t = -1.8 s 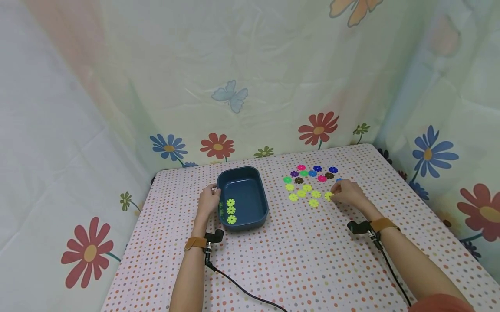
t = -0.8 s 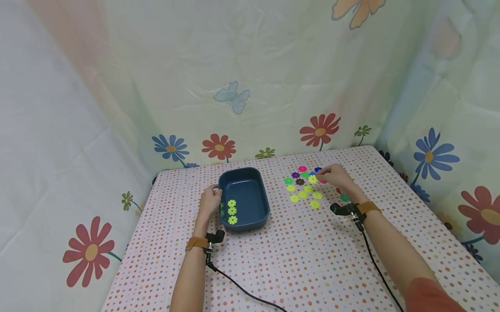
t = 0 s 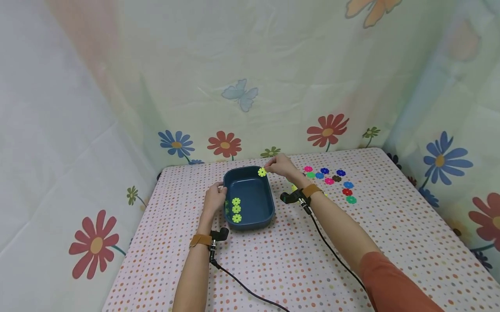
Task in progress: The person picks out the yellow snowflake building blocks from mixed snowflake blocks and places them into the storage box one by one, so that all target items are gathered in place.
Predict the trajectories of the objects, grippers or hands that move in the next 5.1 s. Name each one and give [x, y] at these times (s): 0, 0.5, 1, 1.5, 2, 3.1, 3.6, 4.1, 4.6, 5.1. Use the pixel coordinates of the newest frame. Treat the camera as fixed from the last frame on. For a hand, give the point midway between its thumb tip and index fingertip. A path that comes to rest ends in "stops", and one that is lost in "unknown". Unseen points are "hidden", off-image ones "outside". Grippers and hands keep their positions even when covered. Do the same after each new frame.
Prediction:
yellow snowflake block: [262, 172] [241, 181] [235, 187] [236, 192] stops
right hand: [276, 169] [256, 179] [252, 184] [252, 185] [251, 185] [253, 185] [255, 178] [278, 172] [311, 171] [331, 180]

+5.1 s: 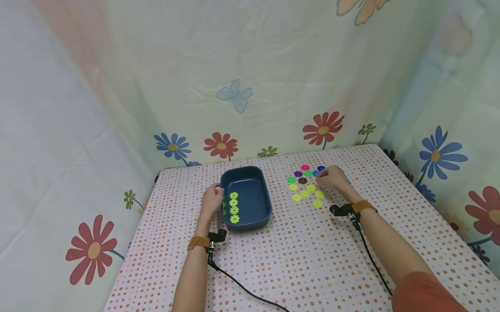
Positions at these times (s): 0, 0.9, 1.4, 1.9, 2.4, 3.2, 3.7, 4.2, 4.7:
yellow snowflake block: [320, 194] [319, 194] [320, 192] [322, 192] [308, 178] [264, 169] [244, 174] [232, 180] [233, 186]
right hand: [328, 178] [334, 193] [334, 192] [336, 189] [323, 176] [278, 167] [259, 171] [250, 178] [250, 181]

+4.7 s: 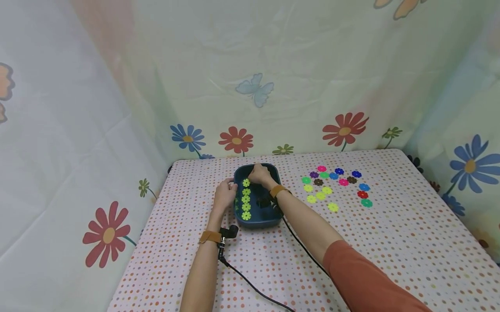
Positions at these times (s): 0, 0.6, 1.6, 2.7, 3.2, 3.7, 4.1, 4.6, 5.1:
right hand: [264, 179] [264, 181] [263, 177] [296, 164] [328, 168] [343, 179] [342, 187] stops

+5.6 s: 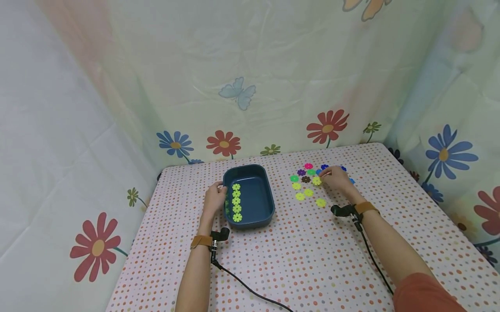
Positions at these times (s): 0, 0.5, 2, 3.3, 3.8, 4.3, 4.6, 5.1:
yellow snowflake block: [316, 180] [290, 174] [247, 199] [253, 214] stops
right hand: [331, 177] [304, 171] [259, 195] [265, 208] [265, 208] [260, 193] [268, 184] [295, 175]

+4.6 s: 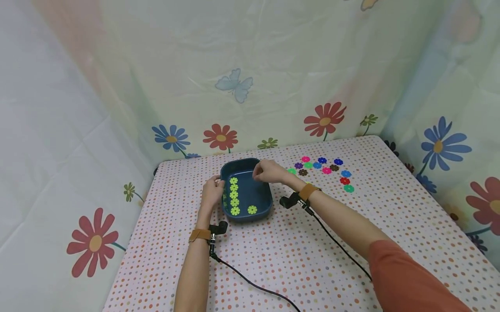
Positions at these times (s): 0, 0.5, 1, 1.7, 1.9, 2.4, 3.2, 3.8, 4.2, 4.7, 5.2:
yellow snowflake block: [318, 195] [318, 195] [318, 195] [318, 195] [318, 195] [318, 194] [321, 190] [296, 175] [275, 172] [253, 177] [249, 188]
right hand: [265, 178] [292, 169] [316, 170] [331, 182] [330, 189] [329, 195] [334, 186] [310, 171] [289, 168] [267, 174] [261, 183]

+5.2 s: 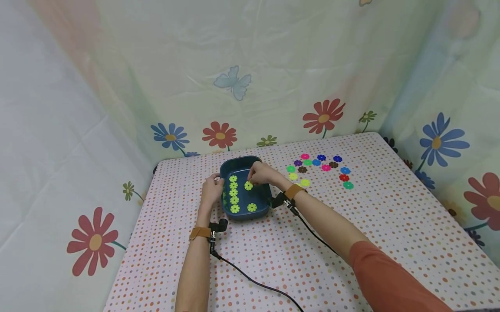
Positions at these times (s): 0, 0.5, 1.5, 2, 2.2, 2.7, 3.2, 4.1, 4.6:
yellow snowflake block: [248, 185] [249, 193] [250, 198] stops
right hand: [260, 181] [262, 188] [260, 183] [259, 185] [259, 183] [273, 168] [301, 164] [322, 175] [318, 181]

